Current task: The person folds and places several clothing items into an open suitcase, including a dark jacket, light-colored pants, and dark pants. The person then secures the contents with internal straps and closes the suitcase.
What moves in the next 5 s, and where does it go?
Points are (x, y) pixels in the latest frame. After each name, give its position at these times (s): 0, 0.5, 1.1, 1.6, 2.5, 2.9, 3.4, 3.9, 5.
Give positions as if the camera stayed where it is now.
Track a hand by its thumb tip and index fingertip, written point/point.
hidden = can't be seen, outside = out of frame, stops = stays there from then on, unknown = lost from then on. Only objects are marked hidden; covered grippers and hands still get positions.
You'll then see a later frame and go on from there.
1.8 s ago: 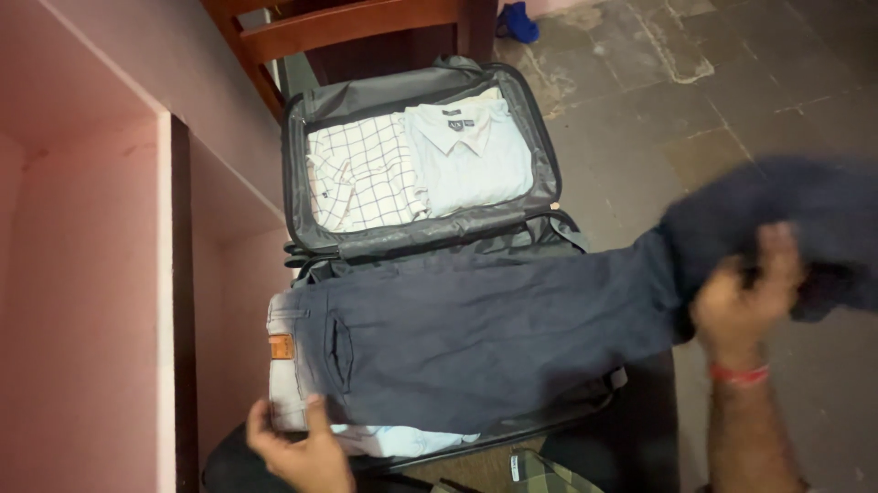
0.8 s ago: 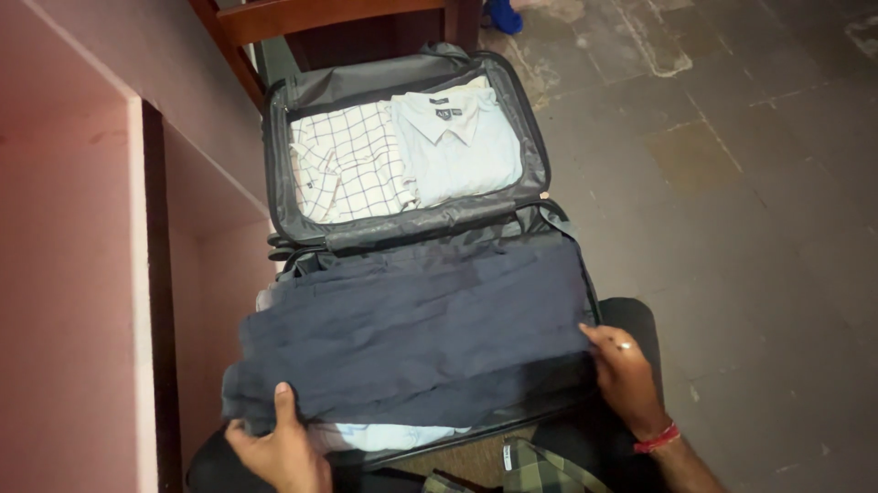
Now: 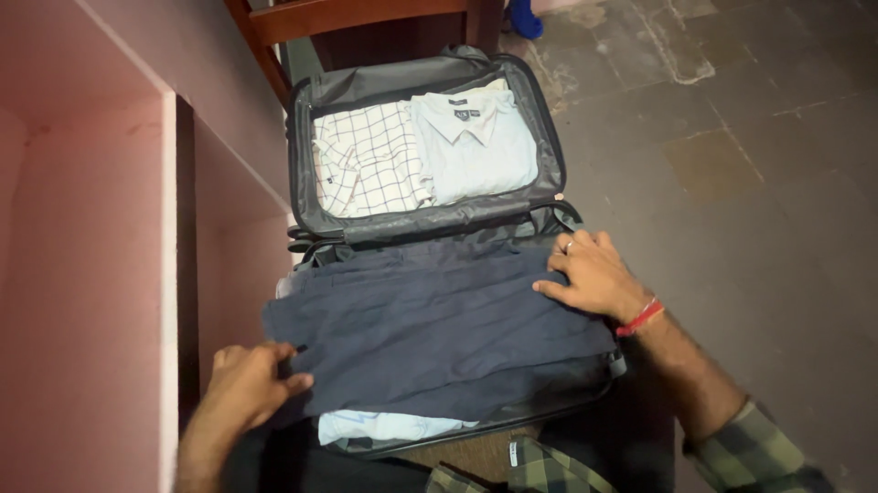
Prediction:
dark navy and grey trousers bundle: (439, 337) (430, 332) (440, 343) (437, 342) (442, 339) (441, 336) (461, 335) (474, 337) (470, 331)
left hand: (310, 374)/(290, 353) (294, 340)/(257, 338) (241, 413)/(257, 402) (290, 380)/(286, 383) (298, 355)/(291, 372) (293, 357)/(292, 361) (302, 380)/(305, 362) (350, 322)/(340, 296) (372, 306)/(346, 277)
right hand: (546, 290)/(558, 277) (546, 281)/(557, 252) (605, 350)/(598, 343) (551, 281)/(548, 267) (572, 299)/(602, 275) (575, 321)/(607, 304) (640, 296)/(645, 287) (528, 269)/(519, 258) (567, 255)/(588, 233)

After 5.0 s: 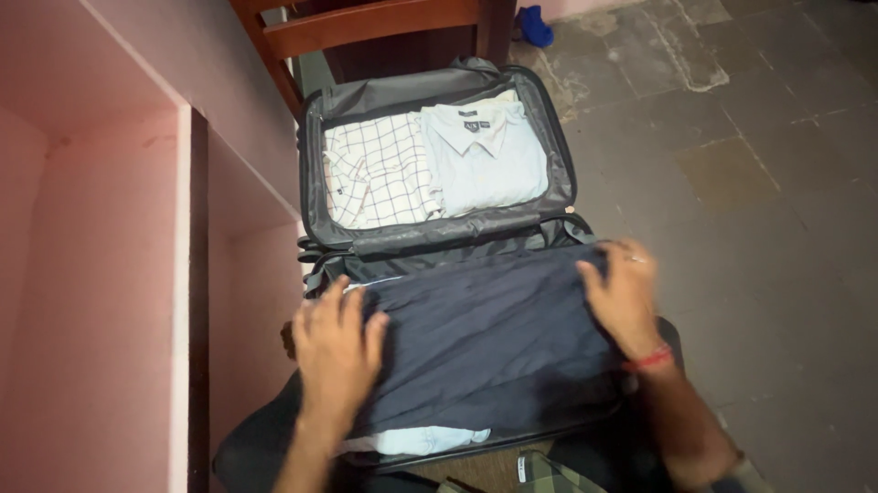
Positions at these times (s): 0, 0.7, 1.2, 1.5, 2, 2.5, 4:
dark navy and grey trousers bundle: (480, 342) (474, 347) (418, 353) (392, 372) (396, 368) (428, 372) (548, 326)
left hand: (383, 317)/(357, 288) (516, 368)/(492, 309) (323, 355)/(335, 347) (293, 368)/(294, 365) (304, 368)/(320, 370) (339, 381)/(348, 374) (522, 415)/(515, 421)
right hand: (579, 266)/(601, 244) (562, 380)/(575, 341) (328, 446)/(322, 412) (407, 378)/(399, 337) (437, 364)/(460, 308) (487, 368)/(487, 316) (516, 254)/(526, 244)

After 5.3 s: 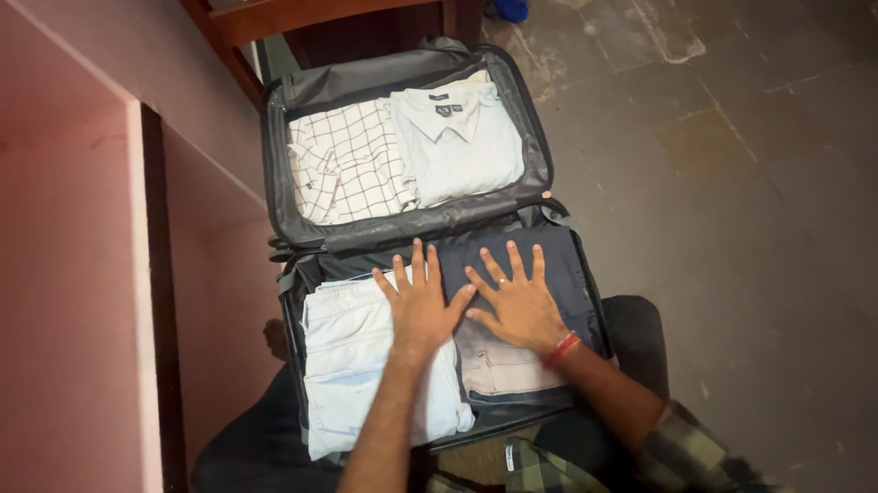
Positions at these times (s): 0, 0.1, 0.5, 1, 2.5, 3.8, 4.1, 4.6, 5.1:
grey strap with buckle socket: hidden hidden hidden hidden hidden hidden hidden (293, 292) (249, 377)
left hand: (471, 288)/(428, 247) (458, 306)/(413, 257) (424, 330)/(376, 286) (412, 368)/(352, 329) (413, 166)/(382, 132) (429, 348)/(388, 295) (407, 340)/(368, 297) (300, 341)/(319, 345) (221, 356)/(232, 353)
right hand: (470, 313)/(470, 267) (478, 316)/(477, 269) (467, 342)/(471, 289) (474, 380)/(483, 319) (406, 155)/(417, 117) (485, 325)/(490, 274) (493, 319)/(497, 272) (594, 253)/(572, 262) (618, 251)/(589, 253)

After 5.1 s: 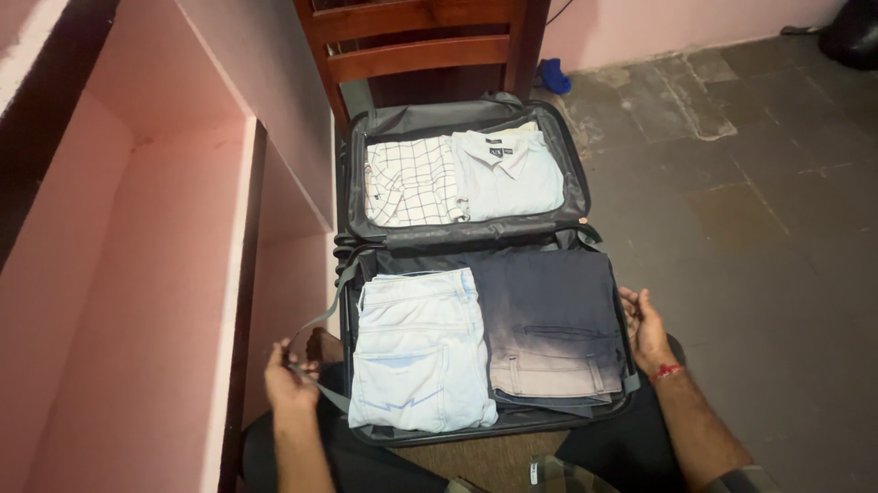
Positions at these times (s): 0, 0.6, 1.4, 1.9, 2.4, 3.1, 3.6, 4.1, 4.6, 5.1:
grey strap with buckle socket: (299, 363) (395, 324) (413, 316) (417, 325) (416, 320) (419, 321) (420, 326) (435, 328) stops
grey strap with buckle prong: (631, 359) (631, 359) (633, 348) (633, 345) (721, 333) (532, 333) (531, 325) (523, 324) stops
left hand: (279, 340)/(288, 340) (414, 354)/(419, 328) (444, 339)/(442, 323) (447, 346)/(435, 317) (445, 341)/(425, 307) (446, 343)/(437, 316) (438, 343)/(437, 322) (462, 347)/(464, 321) (459, 350)/(465, 322) (468, 348)/(472, 317)
right hand: (646, 287)/(618, 288) (637, 294)/(614, 293) (627, 298)/(614, 291) (621, 318)/(623, 314) (723, 323)/(715, 314) (510, 352)/(498, 328) (495, 348)/(496, 337) (482, 337)/(489, 317) (481, 337)/(485, 316) (479, 344)/(481, 316)

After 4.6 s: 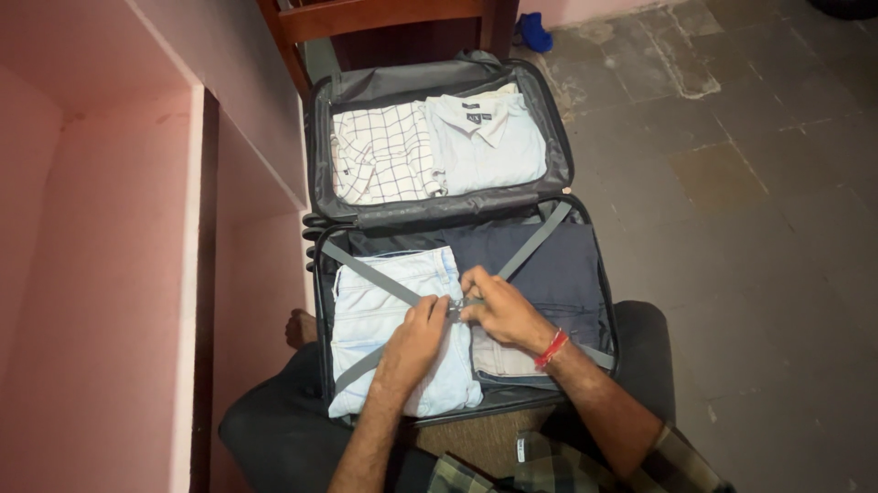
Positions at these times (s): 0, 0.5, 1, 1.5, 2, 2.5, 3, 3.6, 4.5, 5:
grey zippered suitcase divider flap: (418, 82) (418, 82) (418, 82) (418, 82) (422, 73) (441, 68) (442, 120) (438, 130) (433, 121) (438, 129)
left hand: (439, 328)/(445, 299) (449, 325)/(451, 294) (476, 323)/(445, 266) (449, 275)/(414, 232) (416, 224)/(394, 221) (413, 224)/(392, 221) (388, 189)/(359, 171) (353, 221)/(357, 209) (348, 309)/(343, 320) (342, 300)/(335, 303)
right hand: (461, 314)/(465, 292) (459, 320)/(461, 293) (465, 313)/(464, 268) (476, 236)/(482, 202) (461, 63)/(477, 38) (530, 115)/(523, 99) (542, 195)/(531, 189) (541, 198)/(534, 197) (333, 112)/(329, 97) (357, 120)/(354, 111)

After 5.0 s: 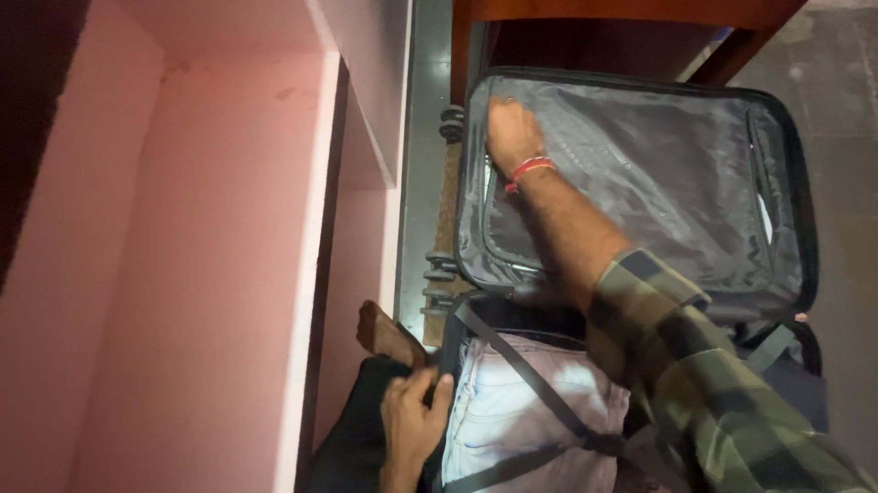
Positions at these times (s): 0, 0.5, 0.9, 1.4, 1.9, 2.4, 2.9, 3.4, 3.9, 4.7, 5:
grey zippered suitcase divider flap: (624, 185) (630, 189) (637, 202) (650, 203) (650, 203) (650, 203) (644, 214) (641, 201) (631, 202) (603, 184) (603, 184)
left hand: (447, 378)/(436, 373) (479, 248)/(446, 203) (471, 248)/(445, 206) (511, 226)/(510, 193) (546, 225)/(531, 190) (603, 243)/(594, 197) (462, 251)/(471, 229) (464, 258)/(475, 234) (487, 253)/(488, 226) (647, 252)/(656, 205) (648, 246)/(639, 210)
right hand: (498, 127)/(497, 114) (503, 117)/(499, 113) (509, 198)/(500, 187) (525, 252)/(548, 202) (579, 224)/(622, 171) (609, 235)/(644, 188) (494, 249)/(478, 232) (500, 272)/(495, 263) (673, 281)/(647, 264) (648, 247)/(683, 187) (651, 244)/(680, 197)

